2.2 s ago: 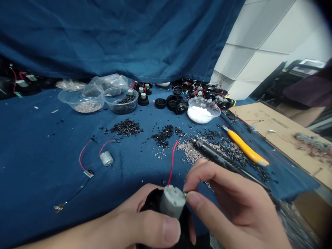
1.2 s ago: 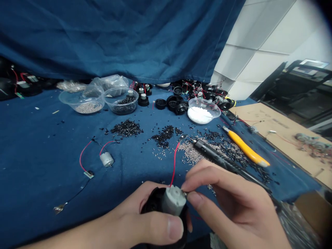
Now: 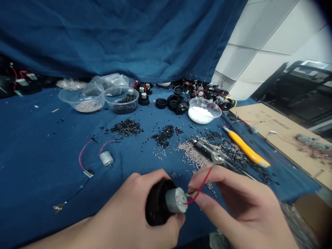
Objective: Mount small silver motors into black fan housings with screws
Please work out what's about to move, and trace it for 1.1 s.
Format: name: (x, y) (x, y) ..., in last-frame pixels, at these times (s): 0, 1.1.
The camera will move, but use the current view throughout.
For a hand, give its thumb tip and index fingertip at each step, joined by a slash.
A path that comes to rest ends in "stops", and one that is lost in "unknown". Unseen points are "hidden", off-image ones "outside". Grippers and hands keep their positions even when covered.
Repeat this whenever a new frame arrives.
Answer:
left hand: (177, 211)/(169, 210) (159, 205)/(164, 189)
right hand: (194, 189)/(192, 193) (193, 202)/(191, 208)

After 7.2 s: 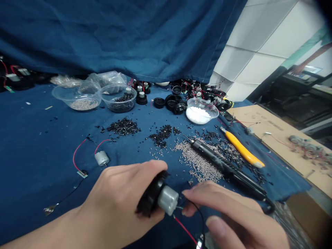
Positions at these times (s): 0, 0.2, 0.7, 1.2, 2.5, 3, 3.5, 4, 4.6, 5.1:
black fan housing with silver motor and wires: (158, 196) (157, 186) (156, 182) (154, 179) (160, 181) (153, 188) (155, 183) stops
black electric screwdriver: (226, 168) (226, 168) (226, 168) (226, 168) (216, 154) (196, 148) stops
left hand: (157, 189)/(166, 173) (163, 192)/(167, 176) (163, 184)/(166, 168) (153, 190)/(161, 169) (153, 162)/(172, 181) (141, 173)/(165, 182) (149, 174)/(166, 183) (152, 180)/(166, 185) (158, 180)/(166, 185) (155, 177)/(167, 187)
right hand: (204, 206)/(187, 191) (210, 200)/(188, 193) (192, 212)/(187, 213) (189, 200)/(184, 192) (203, 151)/(202, 144) (167, 143)/(167, 145) (167, 137)/(163, 139) (173, 131)/(173, 134) (174, 129)/(175, 132) (175, 130)/(177, 133)

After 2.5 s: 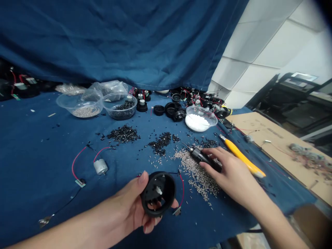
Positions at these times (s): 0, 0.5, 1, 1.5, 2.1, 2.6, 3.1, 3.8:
black fan housing with silver motor and wires: (158, 194) (151, 201) (154, 195) (152, 196) (155, 196) stops
black electric screwdriver: (215, 165) (194, 159) stops
left hand: (151, 174)/(171, 193) (139, 185)/(163, 194) (147, 185)/(165, 194) (150, 192)/(165, 197) (156, 191)/(165, 196) (153, 189)/(166, 198) (146, 188)/(164, 196) (153, 190)/(165, 196)
right hand: (203, 161)/(202, 153) (167, 151)/(166, 154) (167, 145)/(163, 147) (173, 140)/(173, 142) (173, 137)/(175, 140) (174, 138)/(176, 141) (176, 141)/(181, 147) (177, 143)/(181, 147)

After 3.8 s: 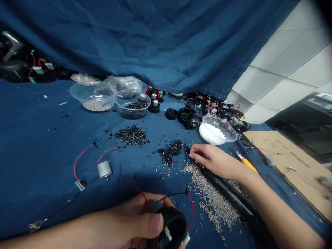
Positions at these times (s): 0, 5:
black fan housing with silver motor and wires: (168, 224) (168, 212)
left hand: (166, 220)/(175, 224) (178, 206)/(175, 219)

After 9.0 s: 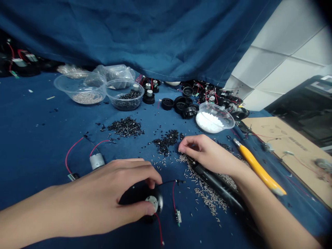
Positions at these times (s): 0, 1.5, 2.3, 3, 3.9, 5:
left hand: (152, 200)/(162, 188) (150, 241)/(171, 173) (158, 233)/(165, 158) (157, 232)/(165, 159) (153, 227)/(165, 161) (150, 225)/(164, 162)
right hand: (183, 149)/(181, 154) (185, 145)/(187, 150) (176, 154)/(174, 157) (184, 152)/(182, 154) (182, 155)/(178, 156) (180, 156)/(178, 156)

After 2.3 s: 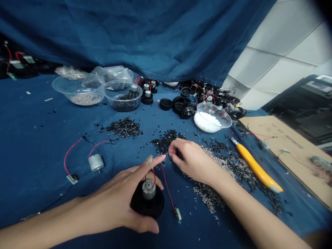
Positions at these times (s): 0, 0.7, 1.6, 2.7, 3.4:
left hand: (156, 231)/(163, 157) (156, 231)/(163, 158) (152, 226)/(163, 161) (149, 224)/(162, 162) (150, 228)/(162, 164)
right hand: (174, 154)/(173, 157) (182, 151)/(180, 153) (180, 155)/(176, 156) stops

